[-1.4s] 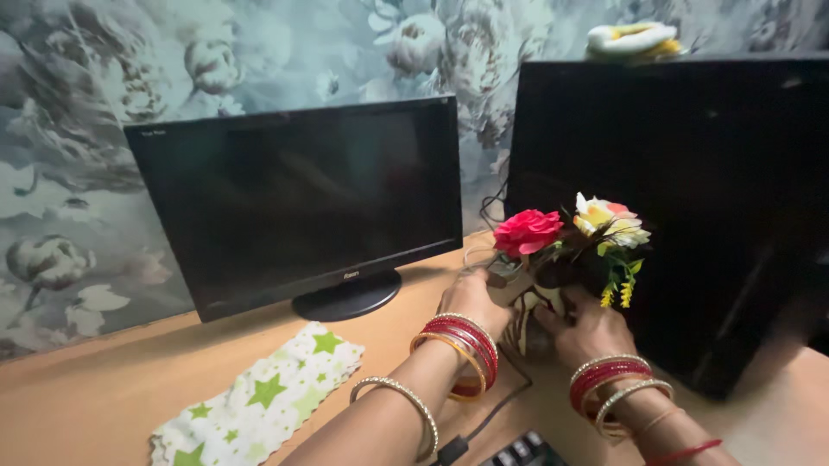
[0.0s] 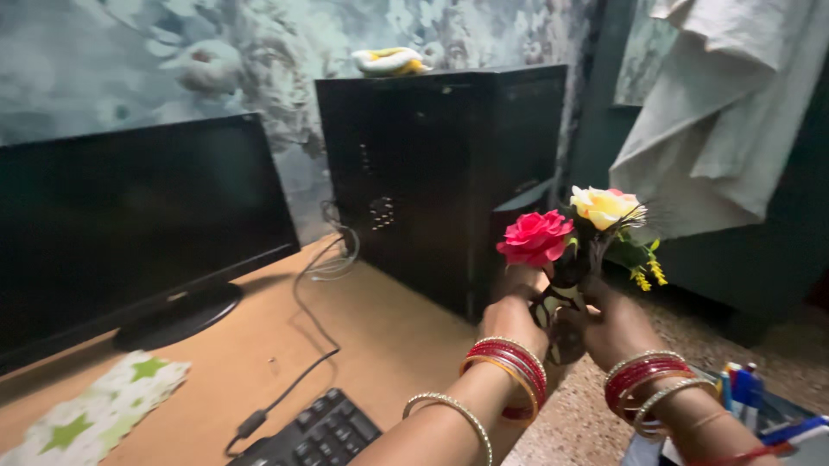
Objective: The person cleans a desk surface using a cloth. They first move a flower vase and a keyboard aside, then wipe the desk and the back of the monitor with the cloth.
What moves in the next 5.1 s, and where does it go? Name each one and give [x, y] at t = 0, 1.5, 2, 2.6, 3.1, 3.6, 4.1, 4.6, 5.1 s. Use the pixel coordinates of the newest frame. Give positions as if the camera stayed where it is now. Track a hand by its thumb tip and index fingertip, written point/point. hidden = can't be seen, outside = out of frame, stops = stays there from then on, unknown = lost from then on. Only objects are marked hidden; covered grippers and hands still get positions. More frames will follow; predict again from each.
vase with red and yellow flowers: [570, 285] [582, 263] [552, 280] stops
white charging cable: [333, 256] [333, 256] [333, 256] [333, 256] [332, 275] [342, 278] [352, 236] [335, 231] [256, 191]
left hand: [545, 322]/[537, 297] [444, 283]/[446, 278] [329, 293]/[319, 267] [293, 289]/[286, 265] [301, 294]/[295, 266] [326, 274]/[306, 241] [319, 219]/[350, 237] [317, 229]/[345, 207] [193, 107]/[223, 127]
right hand: [564, 315]/[570, 287] [545, 276]/[561, 271] [338, 296]/[342, 276] [320, 286]/[314, 248] [308, 305]/[325, 297] [288, 228]/[304, 233] [353, 164]/[352, 166] [342, 152]/[337, 157] [223, 206]/[224, 191]

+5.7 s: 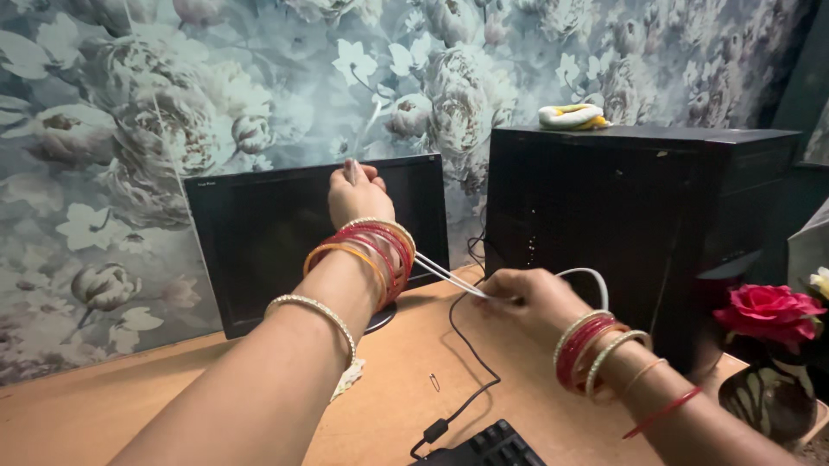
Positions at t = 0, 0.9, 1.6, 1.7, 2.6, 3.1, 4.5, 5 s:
white charging cable: [447, 276] [573, 277] [798, 287] outside outside outside hidden hidden
left hand: [347, 158]/[372, 175] [592, 282]/[575, 302] [781, 265]/[779, 290] outside outside outside outside [664, 403]/[631, 385]
right hand: [486, 310]/[480, 301] [587, 270]/[598, 255] outside outside outside outside outside [639, 348]/[640, 343]

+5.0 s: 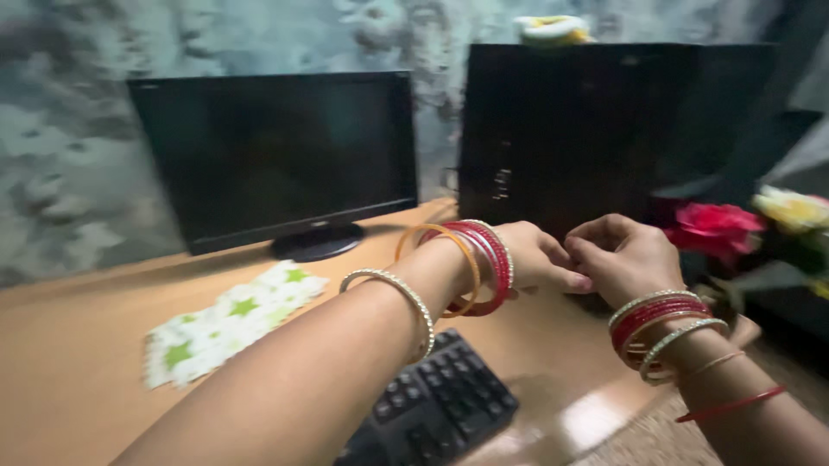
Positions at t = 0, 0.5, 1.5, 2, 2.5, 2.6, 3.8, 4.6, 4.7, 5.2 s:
white cloth with green stars: [236, 320] [236, 320] [270, 264] [269, 255] [305, 256] [311, 264] [312, 288] [374, 259] [381, 263] [322, 302]
black keyboard: [427, 408] [427, 408] hidden hidden hidden hidden [249, 464] [217, 358] [212, 342] [211, 285]
left hand: [588, 288]/[565, 277] [298, 281]/[299, 275] [227, 296]/[233, 270] [234, 280]/[240, 268] [264, 282]/[271, 273] [271, 287]/[278, 273] outside/[311, 347] [284, 377]/[273, 282] [276, 360]/[266, 273] [254, 288]/[268, 240]
right hand: [576, 241]/[578, 238] [340, 245]/[342, 247] [242, 271]/[252, 267] [246, 276]/[254, 259] [293, 286]/[286, 271] [301, 293]/[297, 279] [325, 280]/[329, 253] [391, 239]/[412, 232] [397, 237]/[416, 233] [318, 291]/[326, 282]

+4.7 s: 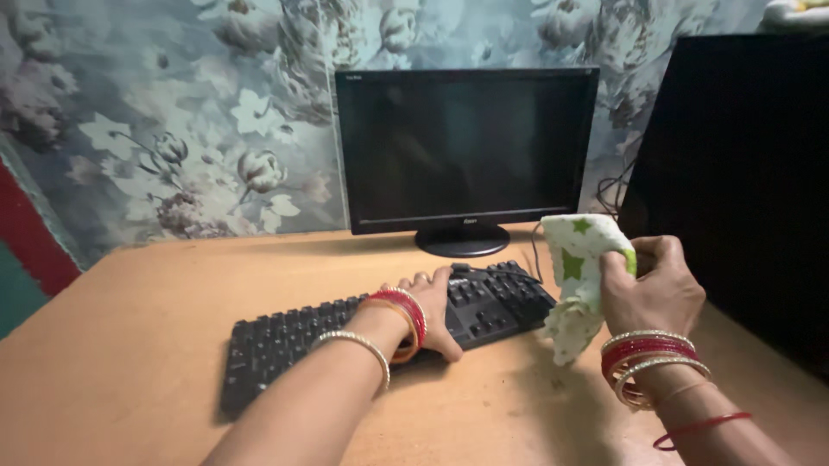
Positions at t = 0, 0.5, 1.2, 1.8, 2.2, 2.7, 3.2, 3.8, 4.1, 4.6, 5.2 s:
white cloth with green stars: [583, 278] [492, 307] [497, 297] [494, 285] [503, 290] [585, 305] [553, 274] [572, 249] [579, 242] [617, 249] [678, 307]
black keyboard: [389, 330] [388, 270] [381, 232] [395, 217] [392, 214] [394, 222] stops
left hand: [453, 364]/[440, 268] [429, 282]/[444, 234] [415, 206]/[429, 190] [419, 201]/[436, 181] [425, 236]/[447, 188] [450, 253]/[460, 209] [507, 273]/[507, 248] [518, 268]/[533, 220] [526, 252]/[534, 215] [548, 259]/[550, 230] [583, 315]/[582, 287]
right hand: [612, 251]/[633, 248] [494, 297]/[499, 288] [469, 296]/[460, 280] [436, 273]/[455, 253] [448, 269]/[470, 254] [543, 264]/[561, 265] [516, 275]/[517, 254] [522, 257]/[524, 242] [529, 240]/[538, 237] [567, 231]/[593, 227] [625, 287]/[657, 275]

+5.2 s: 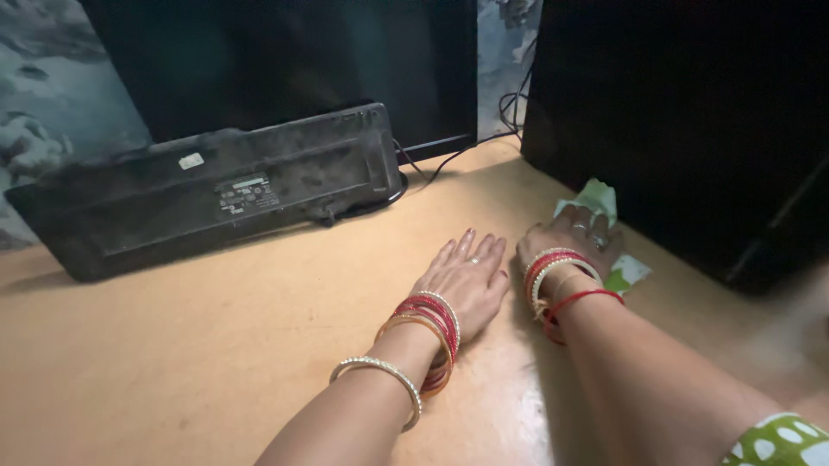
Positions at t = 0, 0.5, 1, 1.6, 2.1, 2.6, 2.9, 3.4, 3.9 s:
white cloth with green stars: [602, 239] [695, 292] [788, 340] [609, 382] [438, 437] outside outside outside outside
left hand: [501, 273]/[498, 236] [557, 334]/[551, 282] [617, 361]/[605, 307] [510, 330]/[511, 283] [360, 411]/[377, 354] outside/[189, 441] outside outside outside/[248, 450]
right hand: [545, 225]/[578, 204] [616, 275]/[665, 244] [700, 310]/[750, 280] [521, 406]/[512, 339] outside/[347, 447] outside outside unknown

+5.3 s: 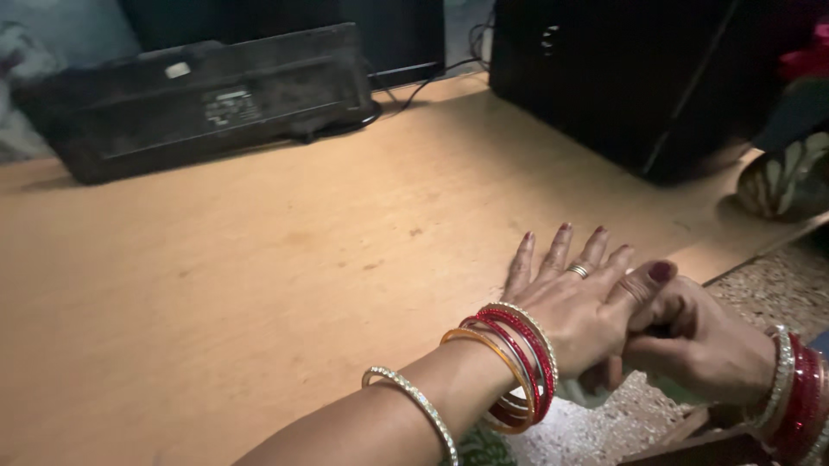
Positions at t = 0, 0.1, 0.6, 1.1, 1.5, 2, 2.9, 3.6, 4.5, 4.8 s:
white cloth with green stars: [596, 382] [626, 365] [701, 305] [710, 292] [775, 268] [558, 219] [464, 148] [438, 109] [439, 99] [447, 96]
left hand: [665, 279]/[627, 239] [688, 284]/[644, 238] [617, 285]/[625, 244] [684, 279]/[649, 235] [735, 213]/[690, 162] [552, 233]/[539, 194] [441, 154]/[431, 130] [420, 103]/[413, 92] [421, 85]/[422, 88] [427, 93]/[435, 93]
right hand: [623, 356]/[623, 373] [646, 340]/[646, 351] [719, 236]/[686, 224] [738, 287]/[735, 273] [775, 197]/[799, 193] [555, 258]/[545, 213] [444, 166]/[444, 141] [428, 109]/[425, 91] [426, 87]/[434, 82] [434, 94]/[444, 81]

